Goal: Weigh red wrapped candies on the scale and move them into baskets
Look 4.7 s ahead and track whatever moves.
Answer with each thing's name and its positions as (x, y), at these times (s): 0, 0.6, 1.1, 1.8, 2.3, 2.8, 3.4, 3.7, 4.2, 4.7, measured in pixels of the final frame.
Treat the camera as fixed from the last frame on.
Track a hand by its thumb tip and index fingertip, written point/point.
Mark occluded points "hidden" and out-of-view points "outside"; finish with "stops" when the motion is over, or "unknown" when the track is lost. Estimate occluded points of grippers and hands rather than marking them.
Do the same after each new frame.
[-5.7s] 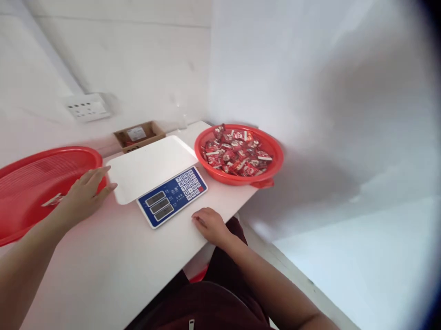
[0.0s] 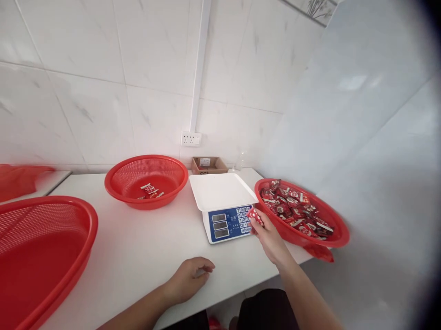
red candy with white spots: (254, 216) (223, 201) stops
left hand: (204, 277)/(213, 271) (202, 260)/(206, 255) (202, 253)/(204, 250) (204, 246)/(206, 246) (204, 247)/(205, 246) (203, 249)/(205, 251) (205, 241)/(207, 239) (211, 221)/(212, 209) (219, 217)/(217, 201) (212, 212)/(207, 197)
right hand: (251, 216)/(251, 210) (250, 218)/(252, 208) (254, 233)/(257, 224) (255, 238)/(254, 226) (258, 237)/(258, 225) (262, 235)/(260, 227) (261, 236)/(258, 228) (282, 214)/(276, 205) (276, 214)/(269, 210) (280, 193)/(277, 187)

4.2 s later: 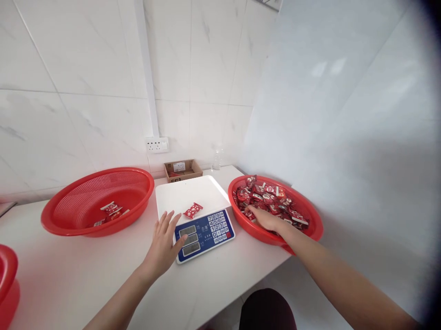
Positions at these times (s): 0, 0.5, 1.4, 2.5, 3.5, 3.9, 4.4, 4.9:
small orange-red candy: hidden (255, 201) (212, 198) (203, 196) stops
tiny red candy: hidden hidden hidden hidden hidden (249, 189) (181, 206) (179, 208)
left hand: (183, 234)/(181, 215) (172, 231)/(166, 214) (162, 239)/(157, 224) (163, 237)/(157, 223) (164, 236)/(158, 224) (163, 237)/(157, 224) (159, 237)/(155, 226) (158, 237)/(155, 225)
right hand: (251, 216)/(244, 212) (251, 194)/(249, 187) (206, 191)/(205, 185) (258, 228)/(256, 225) (257, 219)/(258, 220) (247, 189)/(249, 191) (191, 189)/(192, 191) (201, 190)/(201, 186)

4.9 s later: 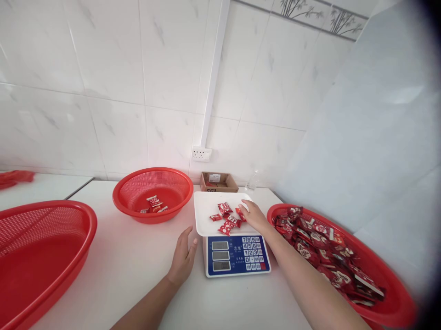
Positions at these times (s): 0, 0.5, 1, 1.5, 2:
left hand: (195, 239)/(191, 227) (197, 238)/(195, 228) (213, 247)/(210, 232) (215, 247)/(207, 232) (212, 254)/(204, 241)
right hand: (240, 205)/(239, 202) (267, 244)/(264, 236) (264, 254)/(263, 247) (267, 258)/(263, 250) (268, 262)/(264, 252)

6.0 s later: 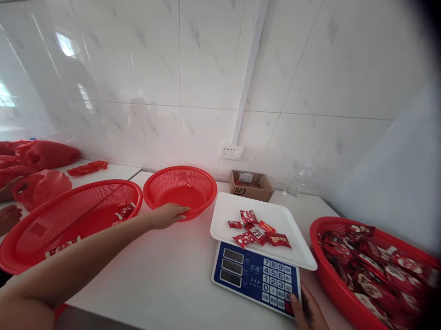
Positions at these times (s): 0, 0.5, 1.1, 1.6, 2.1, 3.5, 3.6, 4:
red candy with white spots: (244, 239) (246, 235) (226, 203) (204, 200) (204, 200) hidden hidden hidden
dark red candy with lettering: (279, 239) (279, 239) (279, 239) (279, 239) (287, 240) hidden hidden (195, 195)
left hand: (187, 217)/(192, 212) (256, 245)/(256, 217) (227, 205)/(232, 202) (237, 214)/(236, 199) (300, 251)/(288, 233) (206, 208)/(208, 201) (206, 208)/(209, 200) (207, 235)/(207, 230)
right hand: (292, 293)/(295, 281) (293, 293)/(295, 279) (294, 293)/(295, 280) (295, 294)/(295, 280) (295, 293)/(296, 280) (296, 296)/(297, 282) (298, 299)/(298, 283) (375, 306)/(365, 287)

